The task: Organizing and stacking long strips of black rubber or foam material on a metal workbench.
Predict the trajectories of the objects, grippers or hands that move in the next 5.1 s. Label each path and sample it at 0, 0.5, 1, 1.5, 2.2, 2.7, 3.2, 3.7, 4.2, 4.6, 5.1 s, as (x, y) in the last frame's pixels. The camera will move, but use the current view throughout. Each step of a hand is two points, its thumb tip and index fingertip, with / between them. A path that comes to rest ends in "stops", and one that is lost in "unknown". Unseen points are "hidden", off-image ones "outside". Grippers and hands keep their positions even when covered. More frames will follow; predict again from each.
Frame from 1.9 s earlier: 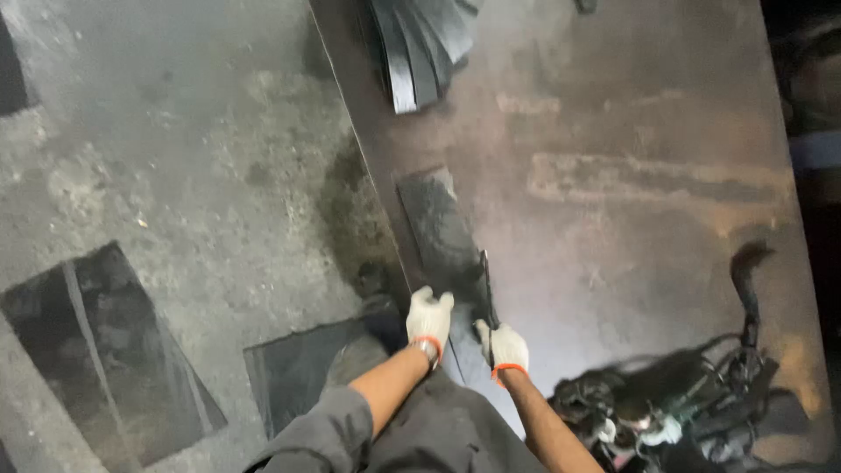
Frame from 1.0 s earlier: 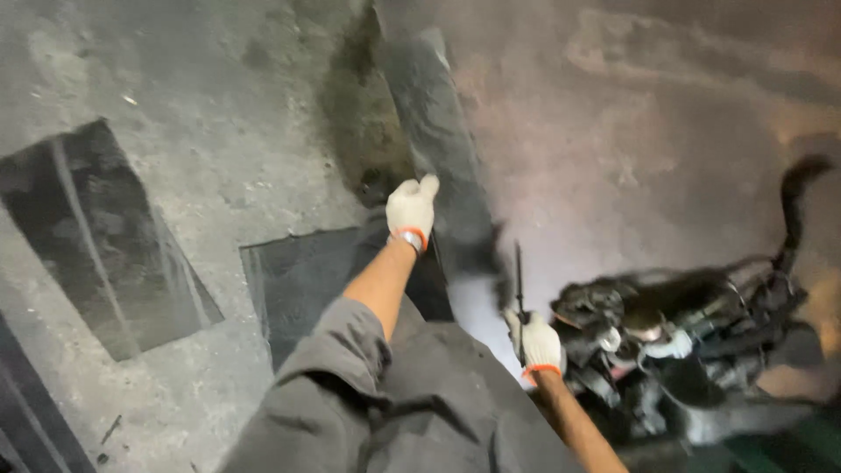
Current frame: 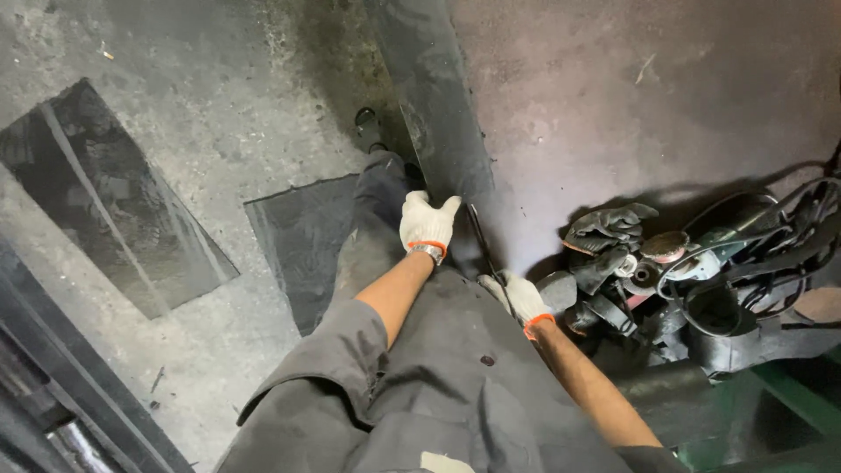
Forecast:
black-handled metal scissors: (490, 256) (488, 256) (471, 232) (471, 234) (472, 236) (468, 238) (466, 240) (462, 237) (471, 231) (477, 211) (472, 208)
black rubber sheet piece: (434, 92) (434, 93) (427, 104) (428, 106) (433, 108) (428, 110) (425, 111) (424, 106) (435, 106) (451, 106) (443, 94)
left hand: (453, 198)/(423, 197) (452, 188)/(437, 195) (441, 199)/(438, 197) (441, 200)/(435, 201) (443, 201)/(439, 201) (439, 201)/(435, 202) (439, 204)/(434, 207) (440, 203)/(432, 205) (450, 207)/(440, 212) (458, 182)/(446, 185) (450, 163)/(434, 163)
right hand: (482, 278)/(496, 284) (482, 277)/(495, 286) (459, 247)/(474, 264) (459, 250)/(473, 265) (461, 254)/(476, 269) (457, 254)/(472, 268) (457, 257)/(470, 272) (458, 261)/(467, 263) (463, 250)/(468, 261) (467, 224)/(471, 234) (464, 230)/(475, 234)

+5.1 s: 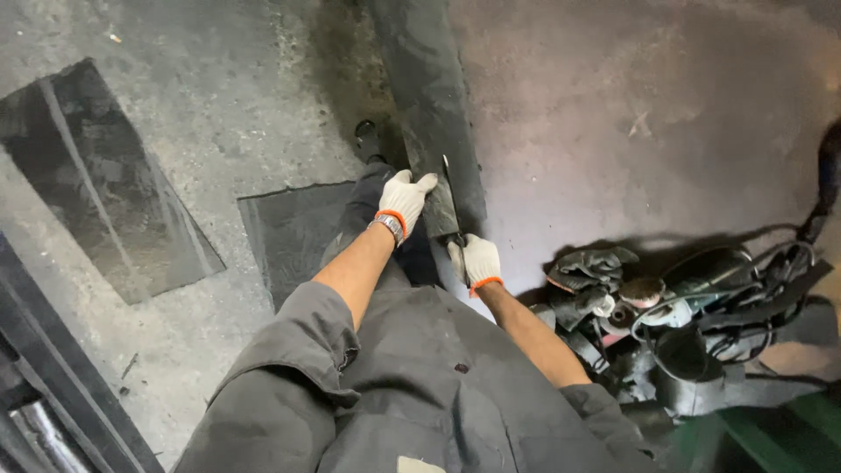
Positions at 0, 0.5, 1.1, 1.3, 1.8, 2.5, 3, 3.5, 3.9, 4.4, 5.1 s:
black-handled metal scissors: (457, 221) (467, 209) (454, 192) (457, 201) (456, 208) (455, 181) (459, 187) (454, 153) (448, 160) (443, 160) (441, 134)
black rubber sheet piece: (427, 105) (444, 99) (420, 103) (422, 104) (423, 110) (430, 115) (431, 115) (427, 127) (433, 142) (424, 139) (427, 147)
left hand: (433, 175)/(418, 174) (440, 194)/(432, 188) (434, 192)/(429, 194) (435, 192)/(434, 196) (431, 168)/(423, 176) (434, 179)/(429, 187) (432, 172)/(435, 179) (436, 179)/(433, 187) (421, 121)/(406, 127) (414, 116)/(412, 134) (423, 134)/(421, 147)
right hand: (449, 242)/(460, 247) (466, 227)/(469, 245) (451, 214)/(461, 218) (447, 225)/(461, 227) (456, 230)/(466, 232) (456, 206)/(463, 210) (461, 207)/(466, 211) (462, 175)/(465, 178) (448, 185)/(460, 193) (447, 185)/(460, 196) (444, 160)/(456, 170)

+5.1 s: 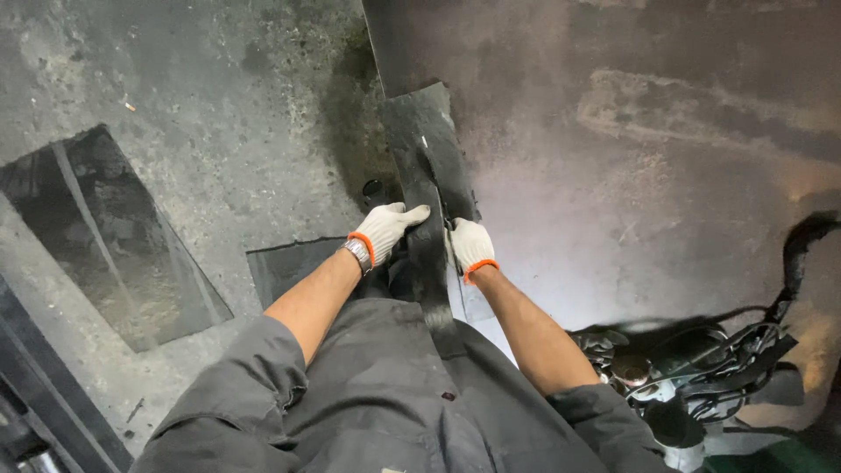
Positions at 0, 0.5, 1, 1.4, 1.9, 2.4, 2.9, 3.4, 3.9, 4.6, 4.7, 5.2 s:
black-handled metal scissors: (442, 204) (443, 205) (442, 175) (435, 181) (433, 176) (435, 174) (434, 170) (579, 156) stops
black rubber sheet piece: (428, 217) (427, 223) (429, 220) (422, 228) (420, 223) (421, 223) (418, 222) (451, 199) (477, 208) (479, 190) (479, 185) (480, 174)
ragged-edged black rubber strip: hidden hidden hidden hidden hidden hidden (476, 218) (476, 218) (476, 218) (488, 189) (488, 185) (490, 173)
left hand: (426, 206)/(422, 215) (426, 205)/(427, 214) (428, 206)/(429, 215) (411, 172)/(415, 176) (409, 149)/(405, 166) (414, 153)/(409, 163) (411, 159)/(406, 169) (442, 183)/(450, 177) (446, 90)/(441, 81) (454, 97)/(433, 106) (455, 89)/(443, 97) (447, 73)/(432, 67)
right hand: (442, 224)/(453, 232) (445, 226)/(460, 240) (447, 195)/(452, 203) (434, 203)/(443, 218) (433, 197)/(447, 205) (438, 198)/(447, 206) (432, 194)/(445, 198) (476, 253)/(483, 205) (491, 291)/(501, 287) (497, 289)/(515, 292) (492, 288)/(508, 290) (497, 280)/(510, 277)

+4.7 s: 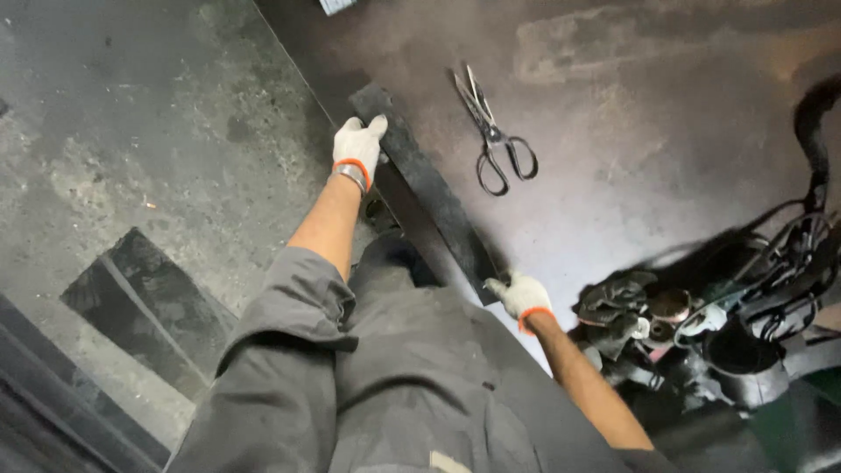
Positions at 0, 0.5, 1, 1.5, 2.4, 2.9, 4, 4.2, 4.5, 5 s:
black rubber sheet piece: (428, 194) (428, 183) (434, 190) (449, 212) (500, 204) (506, 194) (475, 165) stops
ragged-edged black rubber strip: (435, 192) (434, 180) (440, 188) (455, 211) (496, 201) (497, 188) (470, 168) (470, 168) hidden hidden
left hand: (383, 116)/(377, 126) (372, 105)/(360, 104) (393, 164)/(426, 145) (403, 183)/(415, 181) (423, 175)/(442, 162) (413, 164)/(439, 136) (342, 27)/(341, 27) outside outside outside
right hand: (488, 284)/(508, 280) (490, 274)/(505, 267) (454, 270)/(484, 249) (488, 290)/(485, 266) (499, 266)/(532, 247) (485, 239)/(523, 225) (441, 6)/(472, 10) (441, 55)/(460, 52) (436, 71)/(439, 74) (447, 57)/(457, 73)

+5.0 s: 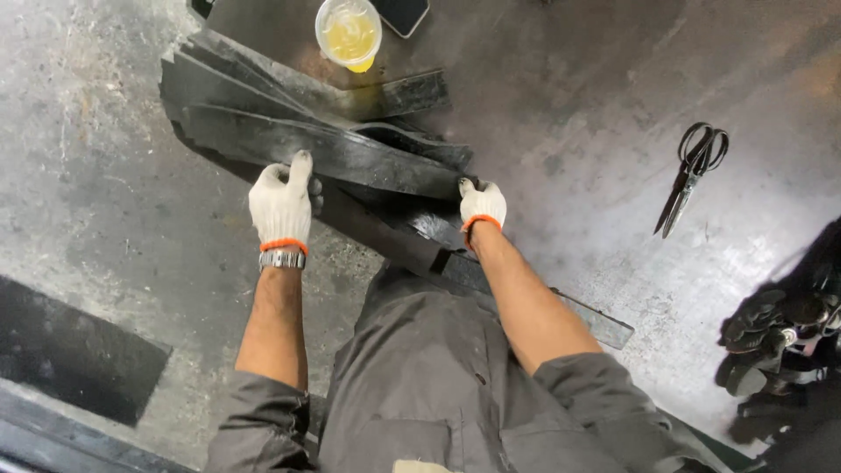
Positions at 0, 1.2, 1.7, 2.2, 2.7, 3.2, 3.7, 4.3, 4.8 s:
long black rubber strip: (335, 152) (346, 147) (483, 245) (550, 304) (542, 305) (535, 302) (532, 302) (521, 300) (516, 307)
left hand: (304, 150)/(307, 178) (313, 150)/(307, 176) (415, 230)/(429, 166) (473, 294)/(498, 255) (480, 301)/(504, 265) (473, 292)/(492, 256) (474, 296)/(488, 261) (450, 269)/(462, 259) (449, 265)/(435, 236)
right hand: (465, 181)/(478, 186) (471, 168)/(484, 184) (570, 285)/(574, 270) (647, 350)/(645, 340) (612, 344)/(605, 340) (604, 341)/(602, 341) (608, 340)/(597, 333) (572, 346)/(589, 314) (479, 239)/(486, 226)

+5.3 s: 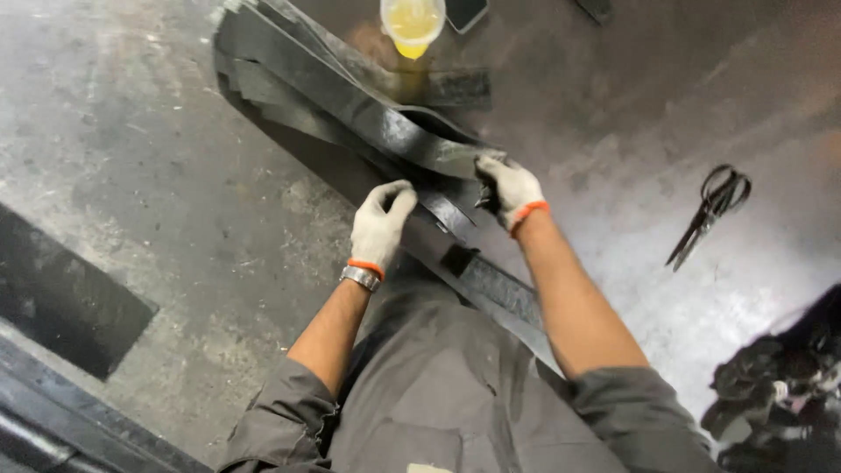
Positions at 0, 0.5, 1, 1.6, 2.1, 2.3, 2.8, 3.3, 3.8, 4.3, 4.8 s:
long black rubber strips: (368, 116) (377, 140) (369, 149) (364, 138) (396, 150) (460, 188) (621, 321) (560, 341) (552, 335) (531, 329) (498, 328)
left hand: (410, 194)/(406, 188) (251, 42)/(254, 37) (303, 79)/(285, 72) (302, 73)/(294, 88) (356, 126)/(333, 70) (437, 204)/(463, 127) (484, 274)/(505, 232) (491, 315)/(509, 289) (476, 306)/(503, 276) (468, 285)/(483, 270) (435, 247)/(427, 228)
right hand: (482, 161)/(478, 162) (473, 215)/(464, 195) (504, 225)/(500, 226) (479, 217)/(491, 242) (512, 210)/(507, 208) (539, 234)/(539, 221) (739, 382)/(741, 369) (619, 397)/(613, 397) (609, 381)/(614, 387) (561, 311)/(575, 303) (467, 175)/(480, 151)

